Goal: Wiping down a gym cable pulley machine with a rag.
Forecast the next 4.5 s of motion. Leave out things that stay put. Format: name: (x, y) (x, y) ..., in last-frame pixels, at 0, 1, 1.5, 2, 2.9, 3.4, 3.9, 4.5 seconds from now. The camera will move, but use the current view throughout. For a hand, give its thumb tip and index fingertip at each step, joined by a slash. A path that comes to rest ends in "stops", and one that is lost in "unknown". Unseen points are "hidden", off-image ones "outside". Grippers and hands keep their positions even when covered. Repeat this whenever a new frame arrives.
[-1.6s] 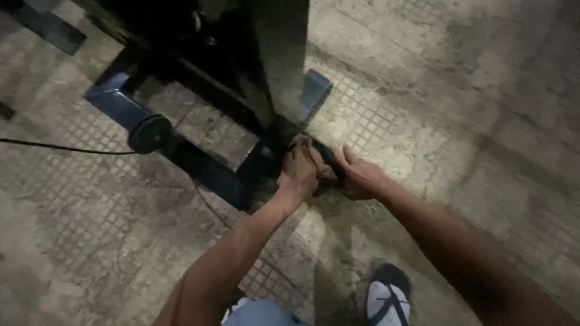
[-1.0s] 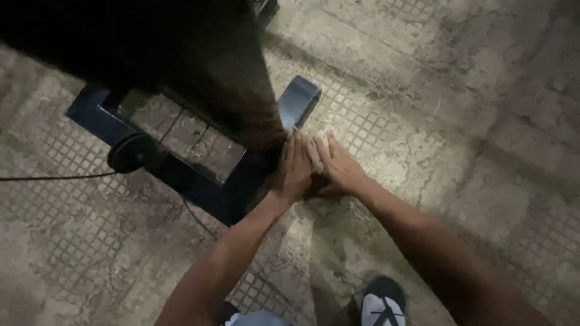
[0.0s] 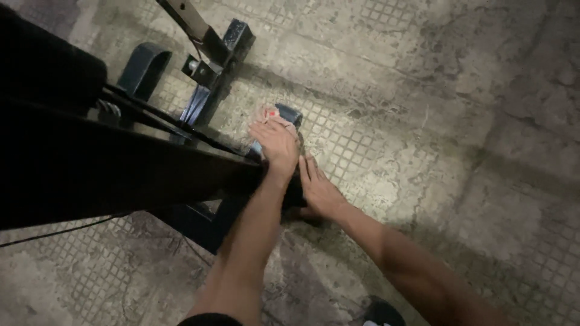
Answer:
beige cleaning rag: (275, 122) (286, 133) (298, 129) (290, 183) (249, 148) hidden hidden hidden
left hand: (291, 132)/(267, 119) (290, 139)/(274, 123) (309, 134)/(298, 112) (292, 198)/(292, 178) (220, 135)/(242, 112) unknown
right hand: (301, 211)/(304, 158) (295, 206)/(303, 159) (299, 207)/(303, 170) (305, 209)/(300, 178) (234, 157)/(222, 155) unknown

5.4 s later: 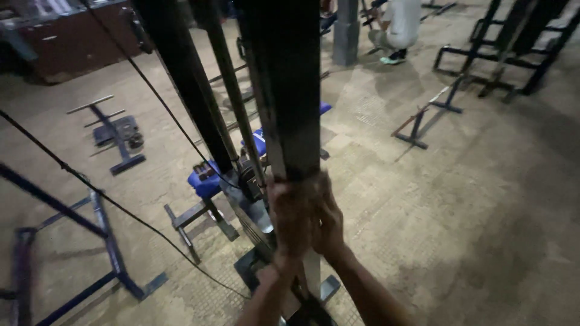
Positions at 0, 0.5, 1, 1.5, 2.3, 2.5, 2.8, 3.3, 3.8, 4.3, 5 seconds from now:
beige cleaning rag: (297, 195) (341, 198) (381, 200) (358, 187) (353, 114) (360, 152) (362, 166) (342, 161) (324, 174) (307, 175) (319, 154)
left hand: (307, 210)/(299, 201) (352, 205)/(343, 189) (389, 195)/(381, 188) (362, 184)/(345, 180) (354, 140)/(328, 151) (342, 173)/(317, 178) (348, 160)/(317, 173) (353, 164)/(352, 160) (332, 167)/(323, 162) (308, 168)/(299, 169) (321, 153)/(307, 152)
right hand: (316, 201)/(322, 176) (351, 218)/(348, 190) (377, 204)/(372, 171) (368, 171)/(351, 152) (361, 104)/(341, 105) (360, 144)/(342, 135) (365, 166)/(344, 148) (341, 163)/(336, 173) (320, 164)/(311, 163) (319, 161)/(311, 164) (325, 162)/(316, 162)

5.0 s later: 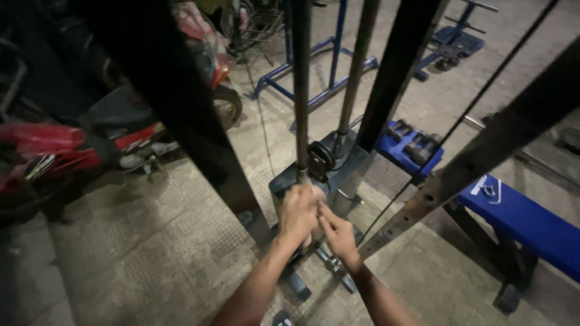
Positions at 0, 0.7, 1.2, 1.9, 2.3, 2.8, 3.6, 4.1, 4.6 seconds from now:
beige cleaning rag: (313, 199) (342, 168) (355, 158) (337, 208) (381, 234) (479, 282) (485, 153) (458, 97) (432, 43)
left hand: (314, 203)/(309, 182) (343, 184)/(352, 156) (364, 151)/(363, 165) (340, 217)/(338, 200) (393, 240)/(379, 221) (496, 293)/(459, 262) (487, 150)/(473, 141) (454, 87)/(446, 87) (445, 44)/(420, 43)
right hand: (322, 218)/(321, 206) (347, 198)/(350, 190) (343, 201)/(334, 206) (349, 217)/(330, 209) (388, 248)/(370, 240) (468, 263)/(441, 248) (518, 149)/(495, 154) (466, 85)/(450, 88) (429, 46)/(416, 55)

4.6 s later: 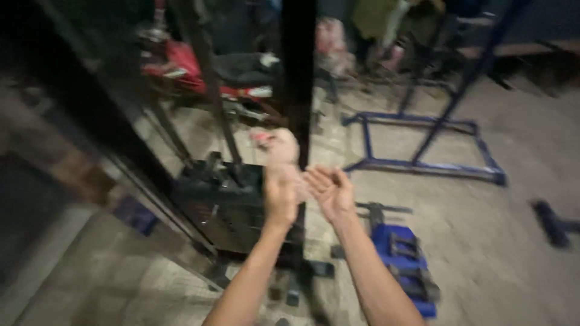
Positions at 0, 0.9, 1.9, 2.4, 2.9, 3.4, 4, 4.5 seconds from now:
beige cleaning rag: (281, 158) (284, 148) (325, 145) (354, 110) (343, 127) (329, 143) (320, 112) (301, 107)
left hand: (287, 170)/(278, 151) (276, 138)/(285, 157) (348, 148)/(345, 138) (368, 111)/(350, 101) (359, 142)/(356, 124) (328, 151)/(317, 142) (315, 154)/(310, 147) (307, 161)/(299, 158)
right hand: (338, 168)/(318, 167) (327, 118)/(318, 122) (336, 113)/(326, 122) (367, 126)/(346, 110) (344, 134)/(335, 118) (325, 142)/(317, 136) (320, 132)/(313, 125) (319, 158)/(318, 150)

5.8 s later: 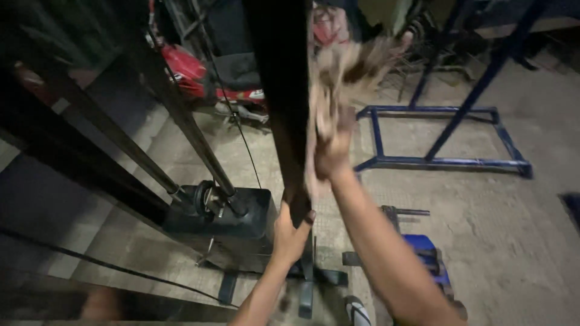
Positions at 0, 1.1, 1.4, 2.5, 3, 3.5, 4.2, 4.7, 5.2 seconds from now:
beige cleaning rag: (337, 95) (343, 144) (322, 195) (334, 174) (338, 155) (335, 103) (344, 135) (341, 113) (339, 75)
left hand: (313, 211)/(296, 187) (301, 208)/(304, 189) (307, 208)/(296, 189) (310, 199)/(298, 173) (316, 198)/(292, 164) (300, 172)/(281, 147) (311, 176)/(299, 141) (304, 160)/(297, 131) (299, 166)/(290, 131)
right hand: (320, 133)/(318, 115) (324, 163)/(336, 148) (316, 192)/(319, 182) (325, 179)/(327, 164) (322, 171)/(327, 152) (319, 122)/(334, 100) (330, 142)/(349, 121) (324, 121)/(334, 99) (322, 93)/(331, 66)

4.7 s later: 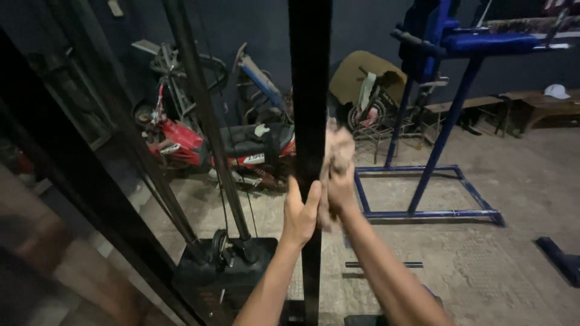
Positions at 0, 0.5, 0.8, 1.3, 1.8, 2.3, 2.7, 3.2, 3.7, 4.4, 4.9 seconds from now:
beige cleaning rag: (336, 158) (333, 130) (340, 162) (338, 179) (337, 187) (341, 187) (351, 126) (334, 111) (331, 131) (339, 204) (326, 212)
left hand: (317, 183)/(308, 167) (315, 187)/(304, 166) (315, 169)/(311, 149) (317, 164)/(315, 150) (317, 162)/(312, 145) (321, 180)/(316, 162) (312, 195)/(307, 165) (324, 190)/(314, 173) (327, 182)/(327, 187) (305, 225)/(307, 223) (306, 249)/(302, 264)
right hand: (322, 165)/(330, 148) (321, 143)/(328, 124) (324, 171)/(337, 155) (332, 178)/(328, 168) (327, 185)/(336, 170) (332, 188)/(333, 174) (336, 143)/(339, 132) (329, 131)/(328, 114) (320, 157)/(323, 142) (338, 207)/(329, 205) (319, 223)/(316, 218)

